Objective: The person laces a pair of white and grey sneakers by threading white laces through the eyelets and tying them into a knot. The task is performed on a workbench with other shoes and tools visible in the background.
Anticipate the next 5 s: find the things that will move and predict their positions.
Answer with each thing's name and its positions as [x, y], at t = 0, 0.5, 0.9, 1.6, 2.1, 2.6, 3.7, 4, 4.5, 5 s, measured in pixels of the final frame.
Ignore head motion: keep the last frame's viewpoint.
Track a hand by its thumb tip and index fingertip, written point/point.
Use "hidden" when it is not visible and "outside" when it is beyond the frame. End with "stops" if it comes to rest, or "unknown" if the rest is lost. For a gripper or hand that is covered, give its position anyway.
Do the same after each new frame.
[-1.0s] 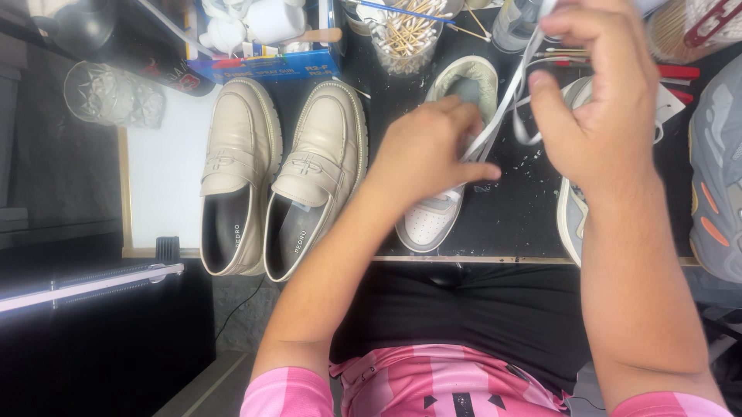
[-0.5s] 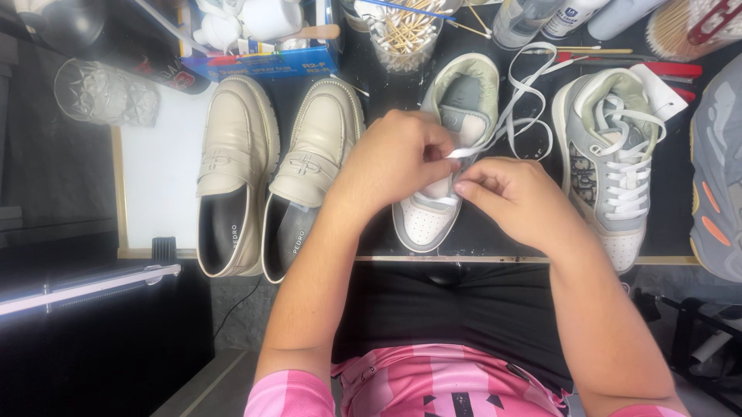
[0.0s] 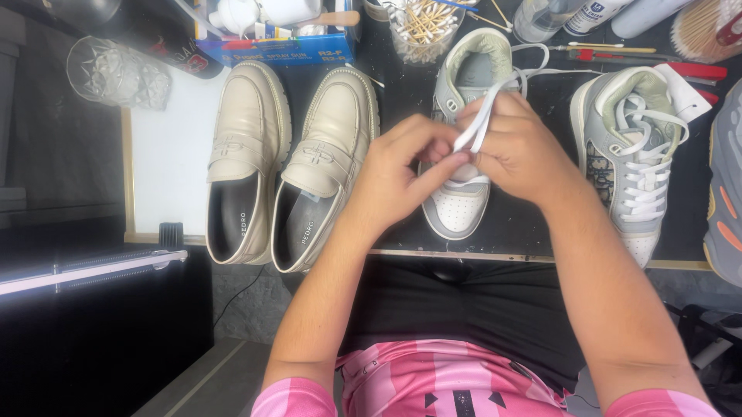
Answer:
white shoelace: [485, 114] [487, 116] [487, 117] [481, 103] [481, 99] [484, 92] [481, 104] [481, 112] [496, 113] [515, 117]
left hand: [462, 166]/[452, 150] [437, 185]/[438, 173] [436, 178]/[429, 176] [434, 168]/[431, 165] [437, 174]/[436, 166] [428, 169]/[426, 163] [429, 173]/[419, 153] [443, 186]/[431, 159] [474, 152]/[469, 139] [499, 130]/[507, 102]
right hand: [458, 159]/[455, 146] [453, 134]/[457, 134] [454, 126]/[463, 126] [457, 118]/[453, 117] [454, 114]/[452, 118] [464, 94]/[457, 109] [493, 75]/[477, 95] [473, 96]/[466, 109] [493, 122]/[499, 83] [509, 147]/[497, 128]

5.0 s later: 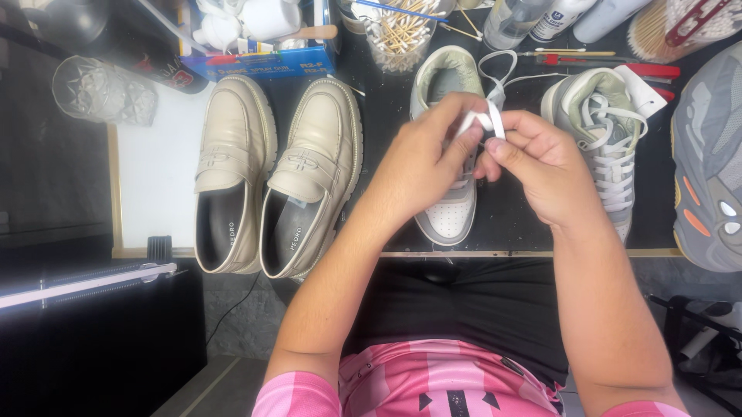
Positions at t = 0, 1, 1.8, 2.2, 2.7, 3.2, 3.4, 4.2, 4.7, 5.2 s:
white shoelace: [493, 116] [448, 163] [444, 179] [446, 176] [448, 172] [448, 173] [449, 171] [511, 166] [476, 162] [472, 167]
left hand: [478, 129]/[484, 102] [368, 172]/[362, 159] [412, 167]/[406, 159] [423, 173]/[412, 167] [424, 174]/[405, 176] [427, 175]/[434, 148] [431, 171]/[435, 145] [413, 164]/[431, 146] [424, 185]/[439, 164] [430, 177]/[423, 168]
right hand: [490, 145]/[477, 128] [490, 156]/[494, 130] [444, 193]/[442, 174] [451, 178]/[448, 167] [446, 174]/[443, 164] [446, 176]/[441, 164] [445, 176]/[442, 161] [666, 117]/[674, 103] [477, 173]/[480, 152] [480, 176]/[481, 160]

